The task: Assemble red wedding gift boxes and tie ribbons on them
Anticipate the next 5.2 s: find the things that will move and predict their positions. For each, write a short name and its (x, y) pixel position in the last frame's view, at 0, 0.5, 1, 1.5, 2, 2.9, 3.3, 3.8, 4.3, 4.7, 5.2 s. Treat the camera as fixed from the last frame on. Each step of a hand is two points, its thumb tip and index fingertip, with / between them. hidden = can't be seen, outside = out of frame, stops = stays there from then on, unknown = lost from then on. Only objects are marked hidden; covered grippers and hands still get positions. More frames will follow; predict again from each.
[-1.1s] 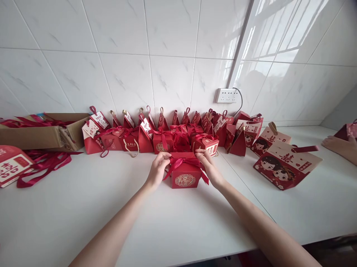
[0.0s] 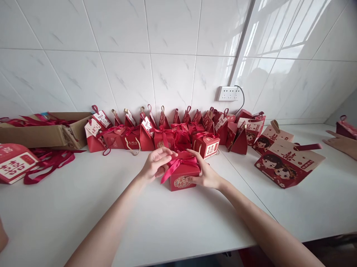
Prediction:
red gift box with gold emblem and bow: (184, 173) (184, 171) (184, 175) (183, 173) (184, 174) (185, 165) (184, 159) (185, 161) (184, 156) (186, 154) (187, 155)
left hand: (173, 156)/(171, 156) (172, 163)/(170, 164) (173, 158)/(168, 162) (174, 155)/(172, 154) (170, 154)/(168, 154) (174, 154)/(169, 162) (171, 155)/(167, 163) (171, 158)/(167, 164) (172, 154)/(172, 156) (186, 170)/(187, 171) (185, 170)/(184, 172)
right hand: (186, 179)/(186, 150) (186, 179)/(186, 150) (186, 180)/(185, 151) (185, 182)/(184, 152) (185, 182)/(185, 152) (197, 156)/(200, 161) (195, 155)/(200, 163) (201, 152)/(201, 156) (185, 173)/(198, 142) (186, 174)/(204, 146) (189, 172)/(208, 146)

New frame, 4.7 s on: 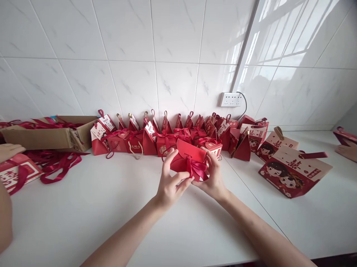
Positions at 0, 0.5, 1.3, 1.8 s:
left hand: (189, 176)/(190, 178) (187, 176)/(186, 179) (186, 176)/(185, 178) (164, 158)/(163, 162)
right hand: (188, 181)/(206, 153) (191, 178)/(210, 153) (191, 179)/(209, 152) (192, 178)/(201, 146)

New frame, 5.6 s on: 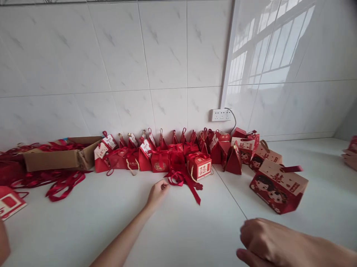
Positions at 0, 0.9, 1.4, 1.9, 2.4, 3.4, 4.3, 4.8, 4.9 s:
red double-happiness gift box with rope handles: (199, 166) (199, 165) (167, 187) (170, 196) (172, 197) (173, 195) stops
red satin ribbon: (197, 156) (198, 156) (164, 174) (169, 181) (169, 181) (168, 177) (169, 177) stops
left hand: (169, 185)/(167, 190) (169, 185)/(166, 190) (152, 175)/(154, 172) (154, 175)/(160, 174) (157, 176)/(154, 181) (147, 171)/(144, 176) (123, 172)/(123, 173) (119, 169)/(127, 172) (142, 170)/(144, 171)

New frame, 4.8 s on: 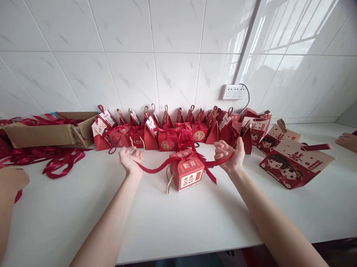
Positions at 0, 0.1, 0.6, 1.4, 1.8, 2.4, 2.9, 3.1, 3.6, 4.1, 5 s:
red double-happiness gift box with rope handles: (187, 172) (187, 172) (186, 175) (184, 184) (183, 184) (182, 185) (182, 186) (182, 186) (180, 187) stops
red satin ribbon: (183, 156) (185, 157) (183, 160) (183, 171) (182, 165) (182, 169) (183, 168) (182, 165) (177, 161) (178, 167) (174, 160)
left hand: (125, 146)/(134, 150) (152, 147)/(153, 149) (178, 163)/(178, 159) (182, 170)/(185, 169) (180, 163)/(180, 167) (182, 166)/(183, 166) (182, 162)/(181, 164) (179, 160)/(177, 162) (170, 155)/(165, 156) (167, 162)/(166, 156) (152, 144)/(151, 146)
right hand: (238, 134)/(227, 148) (214, 140)/(210, 150) (190, 160)/(193, 162) (188, 166)/(188, 170) (186, 164)/(188, 167) (185, 167)/(186, 167) (187, 170)/(191, 170) (187, 169)/(191, 171) (190, 167)/(195, 168) (190, 173)/(196, 174) (189, 164)/(193, 166)

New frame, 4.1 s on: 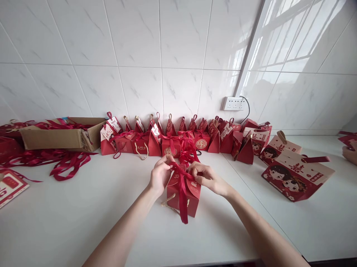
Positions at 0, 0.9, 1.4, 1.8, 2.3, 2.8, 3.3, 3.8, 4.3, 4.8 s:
red double-happiness gift box with rope handles: (184, 194) (184, 192) (180, 186) stops
red satin ribbon: (182, 173) (178, 166) (174, 154) (176, 149) (173, 158) (188, 149) (195, 122) (194, 130) (191, 134) (179, 145)
left hand: (172, 167)/(171, 162) (157, 149)/(156, 151) (178, 121)/(174, 127) (172, 128)/(168, 130) (162, 113)/(162, 122) (182, 123)/(181, 137) (192, 124)/(199, 135) (205, 144)/(199, 165) (195, 136)/(191, 168) (180, 120)/(188, 133)
right hand: (193, 179)/(199, 180) (193, 170)/(196, 172) (180, 158)/(178, 156) (187, 148)/(180, 138) (195, 125)/(193, 123) (205, 119)/(203, 115) (197, 134)/(200, 136) (191, 138)/(199, 130) (199, 132)/(195, 133) (192, 154)/(191, 156)

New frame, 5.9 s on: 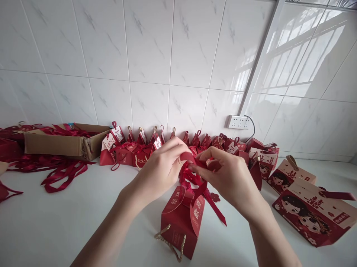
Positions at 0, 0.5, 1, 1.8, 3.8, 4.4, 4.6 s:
red satin ribbon: (190, 163) (194, 163) (191, 177) (190, 199) (188, 201) (188, 194) (185, 193)
left hand: (180, 155)/(189, 166) (185, 149)/(192, 161) (165, 150)/(160, 162) (162, 175)/(158, 175) (170, 202)/(161, 199) (168, 196)/(166, 195) (167, 195)/(168, 194)
right hand: (191, 166)/(200, 168) (203, 158)/(205, 169) (234, 195)/(253, 213) (223, 207)/(231, 219) (199, 202)/(203, 208) (192, 187)/(191, 191) (189, 186)/(188, 192)

